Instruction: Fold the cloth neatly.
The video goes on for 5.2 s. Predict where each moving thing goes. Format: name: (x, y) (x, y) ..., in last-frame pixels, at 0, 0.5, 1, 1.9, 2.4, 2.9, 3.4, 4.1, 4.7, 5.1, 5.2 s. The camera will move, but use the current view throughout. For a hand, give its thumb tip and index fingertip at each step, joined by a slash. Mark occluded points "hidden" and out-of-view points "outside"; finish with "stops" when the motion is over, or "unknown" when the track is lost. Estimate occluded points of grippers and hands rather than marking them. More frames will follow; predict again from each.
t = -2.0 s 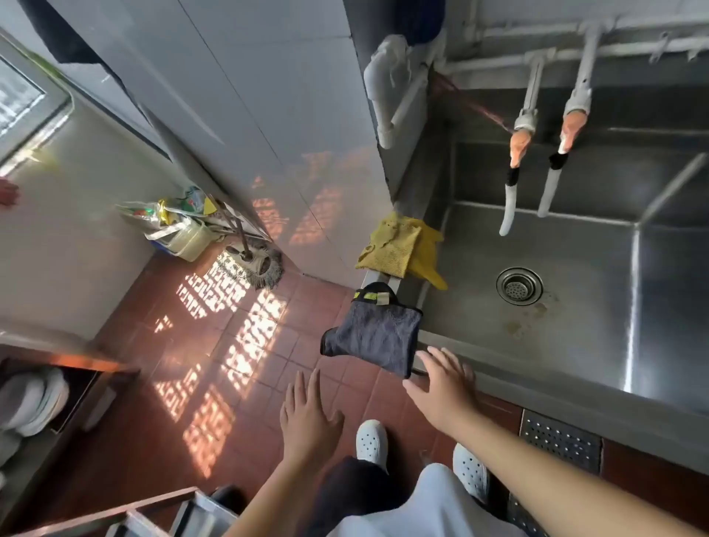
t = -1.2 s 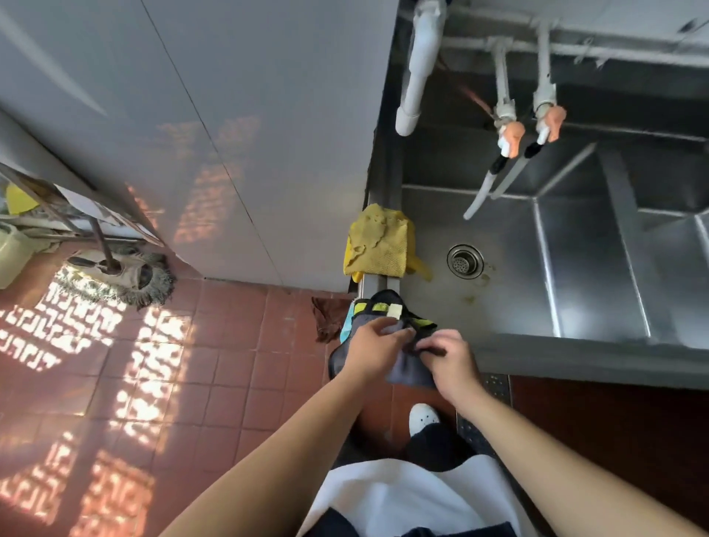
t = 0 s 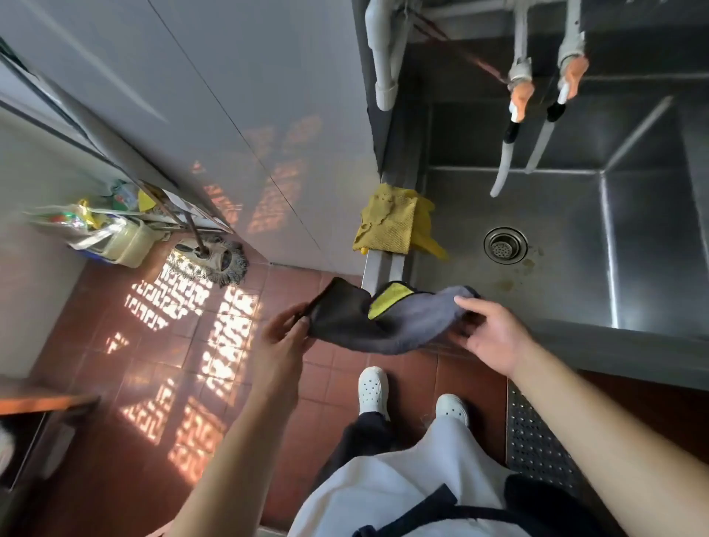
gray cloth with yellow underside: (385, 321) (506, 261) (491, 350) (529, 285) (558, 235) (534, 360) (524, 368) (520, 353) (514, 342) stops
left hand: (305, 324)/(313, 307) (372, 243)/(375, 223) (394, 368)/(405, 358) (401, 252)/(404, 252) (429, 192)/(428, 184) (430, 376)/(437, 371) (428, 377)/(426, 369) (449, 346)/(430, 344) (440, 328)/(453, 305) (439, 318)/(444, 304) (438, 315)/(444, 303)
right hand: (453, 304)/(450, 294) (637, 237)/(644, 236) (582, 385)/(586, 382) (665, 260)/(665, 267) outside (643, 414)/(651, 415) (618, 404)/(626, 404) (597, 377)/(609, 390) (587, 346)/(578, 331) (595, 333)/(600, 330) (596, 334)/(605, 333)

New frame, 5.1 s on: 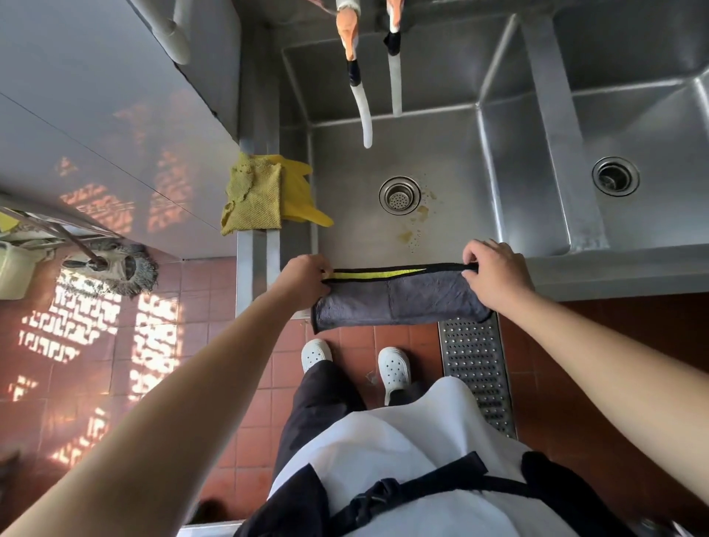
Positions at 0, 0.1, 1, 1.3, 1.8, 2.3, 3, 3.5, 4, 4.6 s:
gray cloth with yellow underside: (397, 297) (396, 297) (400, 300) (401, 302) (373, 296) (313, 294) (299, 298) (289, 297) (253, 267) (239, 273)
left hand: (323, 289)/(328, 273) (322, 287)/(328, 272) (307, 287)/(322, 268) (292, 286)/(302, 286) (256, 305)/(257, 305) (224, 275)/(229, 274) (229, 305)/(238, 307) (207, 319)/(223, 298) (199, 274)/(207, 230) (227, 249)/(241, 207)
right hand: (467, 270)/(469, 267) (468, 271)/(473, 270) (493, 266)/(484, 261) (499, 259)/(490, 256) (481, 238)/(477, 236) (375, 239)/(373, 238) (373, 289)/(394, 283) (354, 285)/(366, 279) (294, 239)/(289, 213) (219, 229)/(226, 225)

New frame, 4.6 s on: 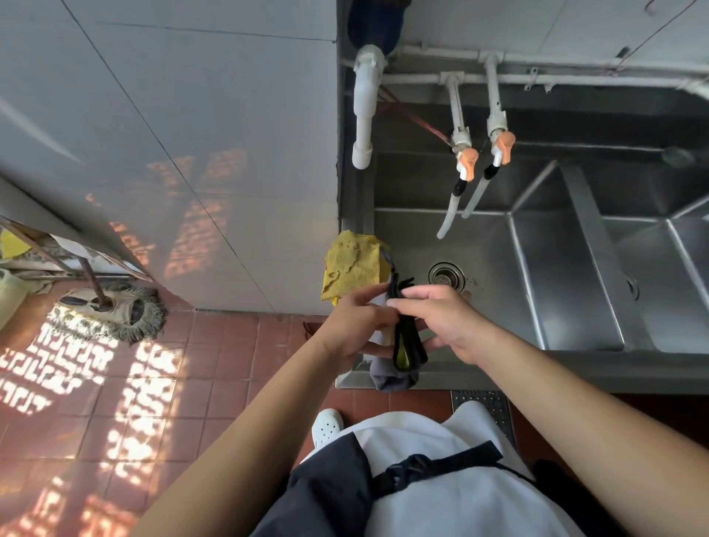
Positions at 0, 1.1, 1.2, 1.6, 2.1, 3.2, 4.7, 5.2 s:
gray cloth with yellow underside: (399, 343) (394, 341) (398, 336) (382, 370) (381, 359) (382, 363) (414, 341) (371, 343)
left hand: (395, 321)/(399, 285) (340, 341)/(356, 330) (339, 335)/(354, 324) (346, 426)/(362, 406) (382, 366)/(369, 332) (364, 395)/(357, 398) (366, 336)/(381, 313) (324, 326)/(344, 293)
right hand: (387, 303)/(391, 300) (438, 333)/(432, 322) (438, 332)/(428, 311) (418, 377)/(419, 353) (389, 365)/(393, 335) (385, 338)/(395, 326) (470, 284)/(433, 300) (422, 317)/(409, 316)

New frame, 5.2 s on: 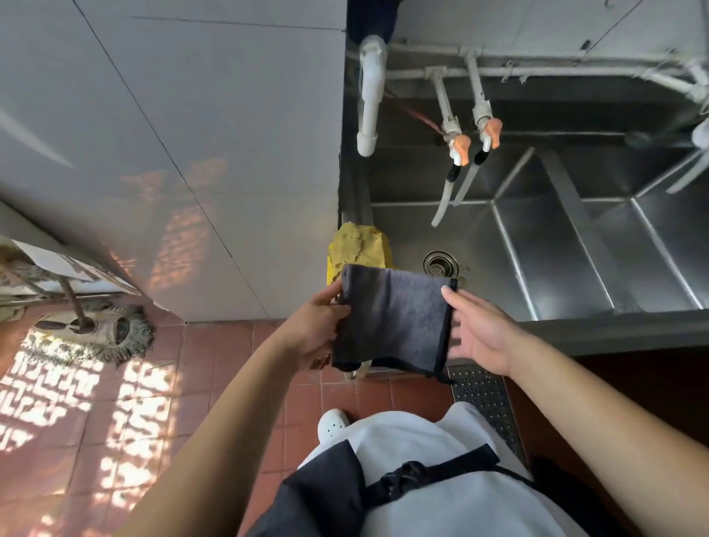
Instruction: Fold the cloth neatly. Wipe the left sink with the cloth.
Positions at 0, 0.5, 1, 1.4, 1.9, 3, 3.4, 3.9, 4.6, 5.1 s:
gray cloth with yellow underside: (393, 321) (416, 281) (468, 298) (507, 282) (476, 258) (387, 220) (381, 214) (396, 308) (395, 281) (401, 218)
left hand: (346, 309)/(362, 275) (441, 340)/(442, 273) (460, 322)/(446, 303) (506, 296)/(488, 284) (485, 255)/(476, 253) (396, 227)/(388, 213) (396, 225)/(386, 209) (414, 326)/(404, 308) (417, 287)/(400, 272) (419, 226)/(407, 212)
right hand: (440, 291)/(426, 292) (430, 276)/(415, 270) (493, 267)/(464, 274) (517, 281)/(498, 270) (494, 238)/(473, 242) (475, 288)/(482, 269) (466, 296)/(477, 271) stops

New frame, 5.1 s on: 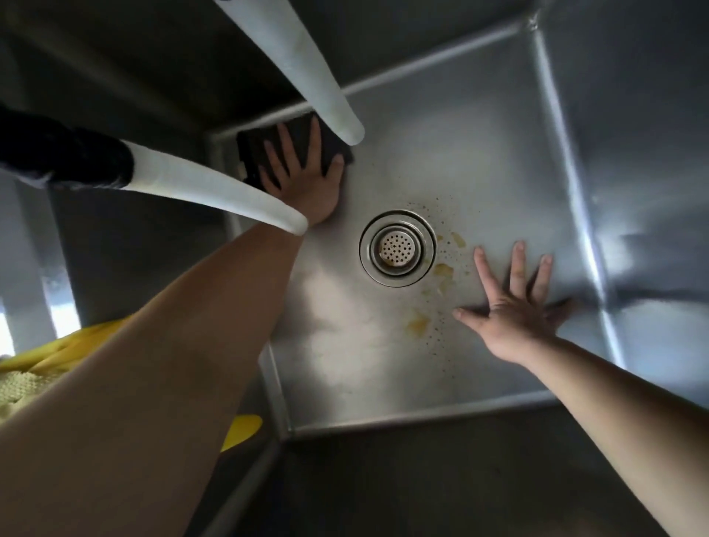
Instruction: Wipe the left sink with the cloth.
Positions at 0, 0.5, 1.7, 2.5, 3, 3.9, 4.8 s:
gray cloth with yellow underside: (295, 150) (330, 284) (373, 394) (459, 285) (438, 97) (344, 130) (284, 280)
left hand: (339, 158)/(311, 125) (372, 298)/(348, 261) (362, 417)/(392, 383) (457, 325)/(475, 288) (450, 134)/(451, 89) (371, 141)/(344, 109) (322, 293)/(289, 269)
right hand: (447, 313)/(477, 253) (449, 313)/(476, 253) (484, 351)/(487, 302) (563, 516)/(571, 447) (529, 374)/(536, 285) (496, 319)/(500, 256) (505, 339)/(508, 270)

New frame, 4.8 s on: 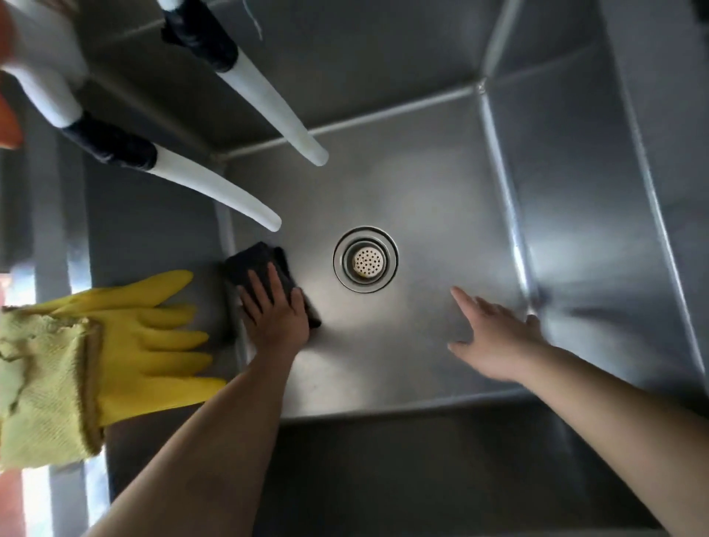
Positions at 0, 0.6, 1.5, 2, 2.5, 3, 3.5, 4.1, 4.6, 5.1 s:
gray cloth with yellow underside: (266, 281) (417, 270) (473, 156) (506, 338) (389, 381) (292, 360) (307, 255) (319, 239) (304, 254) (306, 303)
left hand: (298, 295)/(271, 272) (436, 301)/(432, 263) (497, 191)/(488, 150) (498, 386)/(533, 354) (368, 407)/(409, 393) (274, 410)/(308, 372) (338, 278)/(324, 245) (317, 247)/(285, 222) (297, 247)/(288, 240) (308, 325)/(326, 297)
right hand: (446, 338)/(453, 281) (596, 134)/(602, 61) (600, 85)/(622, 6) (598, 129)/(602, 76) (400, 459)/(431, 421) (404, 463)/(436, 428) (407, 458)/(444, 422) stops

